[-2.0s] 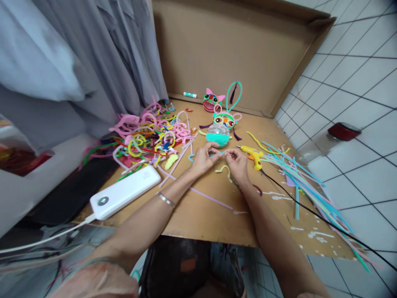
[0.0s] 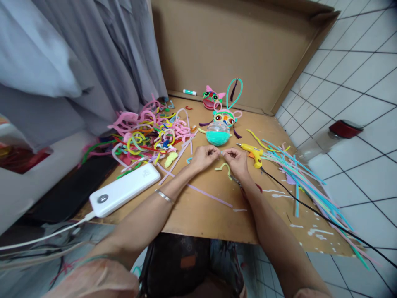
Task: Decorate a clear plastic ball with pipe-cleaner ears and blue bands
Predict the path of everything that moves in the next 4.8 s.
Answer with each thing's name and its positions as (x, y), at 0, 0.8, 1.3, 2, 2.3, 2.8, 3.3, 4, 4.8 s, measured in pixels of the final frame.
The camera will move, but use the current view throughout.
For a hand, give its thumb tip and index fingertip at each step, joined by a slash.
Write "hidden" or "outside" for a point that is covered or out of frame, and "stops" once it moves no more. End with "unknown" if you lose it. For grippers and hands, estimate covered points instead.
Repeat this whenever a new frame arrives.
light blue pipe cleaner: (221, 153) (220, 151) (221, 144) (218, 147) (216, 147) (213, 142) (205, 140) stops
left hand: (219, 154)/(218, 158) (216, 153)/(216, 153) (214, 146)/(212, 143) (204, 135)/(203, 145) (199, 135)/(198, 144) (201, 131)/(199, 140) (223, 146)/(217, 152) (224, 147)/(220, 156) (221, 148)/(218, 153)
right hand: (223, 153)/(222, 155) (230, 151)/(229, 152) (238, 148)/(241, 151) (236, 149)/(237, 150) (235, 149)/(235, 151) (230, 150)/(232, 152) (220, 153)/(222, 156) (224, 151)/(227, 155) (223, 151)/(223, 155)

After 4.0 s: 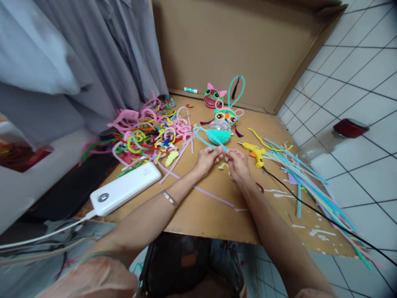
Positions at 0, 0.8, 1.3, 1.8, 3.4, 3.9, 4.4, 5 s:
light blue pipe cleaner: (208, 139) (208, 138) (209, 138) (207, 137) (214, 143) (214, 143) (225, 132) (241, 121)
clear plastic ball with yellow ears and teal base: (220, 132) (220, 132) (220, 132) (220, 132) (220, 132) (220, 132) (220, 132) (221, 144)
right hand: (226, 150)/(228, 155) (224, 150)/(224, 154) (222, 152)/(223, 156) (230, 152)/(230, 153) (232, 149)/(233, 151) (233, 148)/(234, 151) (241, 147)/(242, 149) (246, 142)/(248, 146)

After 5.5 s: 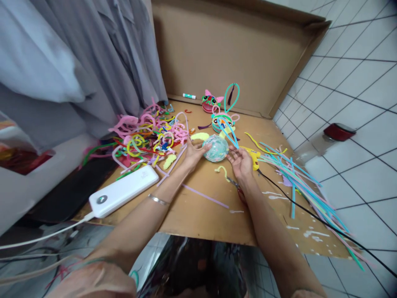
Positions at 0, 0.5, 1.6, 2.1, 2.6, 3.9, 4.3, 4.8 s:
light blue pipe cleaner: (228, 133) (217, 136) (217, 145) (215, 153) (215, 156) (211, 151) stops
left hand: (212, 145)/(192, 134) (214, 152)/(206, 142) (201, 139)/(200, 144) (207, 152)/(201, 145) (207, 157)/(206, 141) (206, 149)/(207, 135) (200, 148)/(203, 138) (198, 147)/(201, 141)
right hand: (238, 150)/(239, 152) (230, 151)/(232, 152) (233, 151)/(235, 154) (230, 153)/(234, 155) (228, 151)/(232, 155) (225, 149)/(228, 152) stops

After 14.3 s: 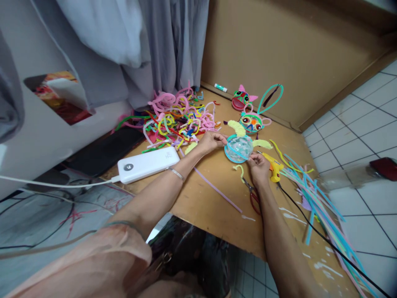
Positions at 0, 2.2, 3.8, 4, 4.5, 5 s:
left hand: (228, 146)/(226, 144) (231, 135)/(222, 142) (234, 146)/(223, 138) stops
right hand: (246, 158)/(249, 160) (246, 157)/(247, 158) (242, 156)/(241, 157) stops

